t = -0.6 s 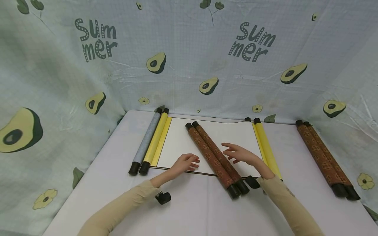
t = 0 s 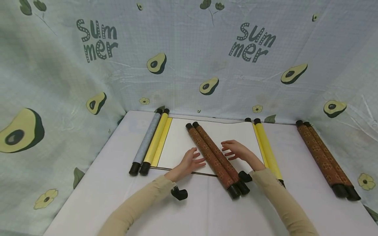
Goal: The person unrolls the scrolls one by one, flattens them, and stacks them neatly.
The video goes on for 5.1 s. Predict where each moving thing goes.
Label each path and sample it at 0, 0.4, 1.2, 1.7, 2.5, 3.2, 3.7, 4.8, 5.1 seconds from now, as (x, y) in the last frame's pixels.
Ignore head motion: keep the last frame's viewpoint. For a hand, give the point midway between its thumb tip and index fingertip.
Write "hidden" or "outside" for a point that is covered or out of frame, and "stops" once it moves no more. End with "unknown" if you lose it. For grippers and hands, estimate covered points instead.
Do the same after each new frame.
brown patterned scroll with black ends: (215, 157) (215, 157) (213, 159) (211, 158) (212, 160) (212, 161) stops
left hand: (194, 149) (195, 148) (198, 145) (198, 143) (205, 143) (205, 146) (203, 146) (204, 148) (206, 150)
right hand: (220, 144) (216, 148) (214, 151) (213, 147) (212, 149) (213, 151) (215, 151) (213, 154) (212, 157)

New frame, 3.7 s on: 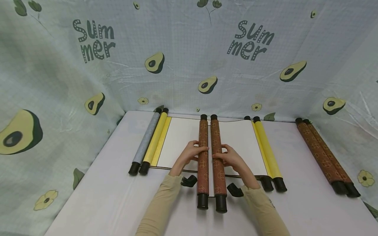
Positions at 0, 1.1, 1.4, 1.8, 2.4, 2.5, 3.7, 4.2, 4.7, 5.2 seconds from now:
left hand: (202, 145) (203, 147) (205, 149) (204, 151) (202, 151) (202, 151) (200, 154) (198, 154) stops
right hand: (214, 150) (212, 153) (211, 156) (213, 159) (217, 159) (218, 159) (224, 160) (227, 161) (230, 161) (232, 159)

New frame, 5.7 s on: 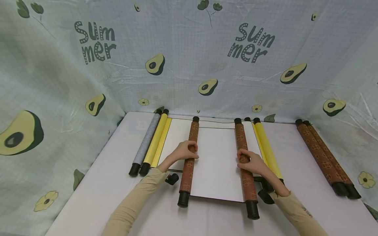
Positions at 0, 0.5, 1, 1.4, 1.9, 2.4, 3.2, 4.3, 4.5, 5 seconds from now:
left hand: (195, 155) (193, 155) (190, 154) (190, 154) (188, 155) (185, 153) (184, 154) (179, 153) (179, 153) (175, 152)
right hand: (235, 162) (238, 161) (241, 161) (243, 163) (244, 162) (247, 161) (251, 162) (257, 163) (258, 164) (261, 164)

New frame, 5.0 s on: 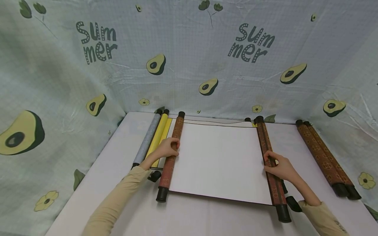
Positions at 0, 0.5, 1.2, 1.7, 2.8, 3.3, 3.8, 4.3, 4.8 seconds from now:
left hand: (176, 152) (175, 150) (174, 148) (172, 145) (170, 141) (170, 142) (167, 141) stops
right hand: (261, 163) (263, 161) (265, 159) (267, 157) (272, 156) (276, 156) (277, 156) stops

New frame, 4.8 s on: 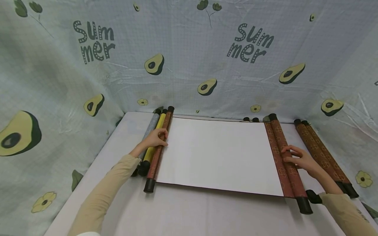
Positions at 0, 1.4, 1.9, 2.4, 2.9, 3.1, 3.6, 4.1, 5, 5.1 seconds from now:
brown patterned scroll with black ends: (221, 155) (223, 154) (224, 154) (224, 152) (225, 148) (225, 147) (221, 147) stops
left hand: (165, 142) (162, 139) (162, 137) (164, 134) stops
right hand: (279, 154) (284, 158) (283, 157) (282, 155) (282, 150) (282, 150) (276, 149) stops

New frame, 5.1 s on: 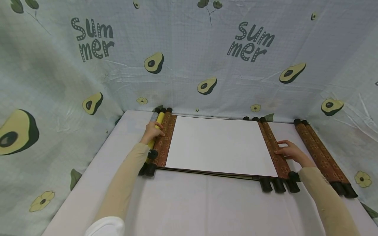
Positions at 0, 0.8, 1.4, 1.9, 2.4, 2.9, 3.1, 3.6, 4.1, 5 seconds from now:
left hand: (162, 131) (162, 140) (162, 150) (163, 148) (162, 149) (162, 153) (163, 155) (170, 162) (179, 172) (182, 176)
right hand: (274, 148) (272, 152) (281, 167) (280, 166) (285, 166) (308, 169) (315, 170) (331, 172) unknown

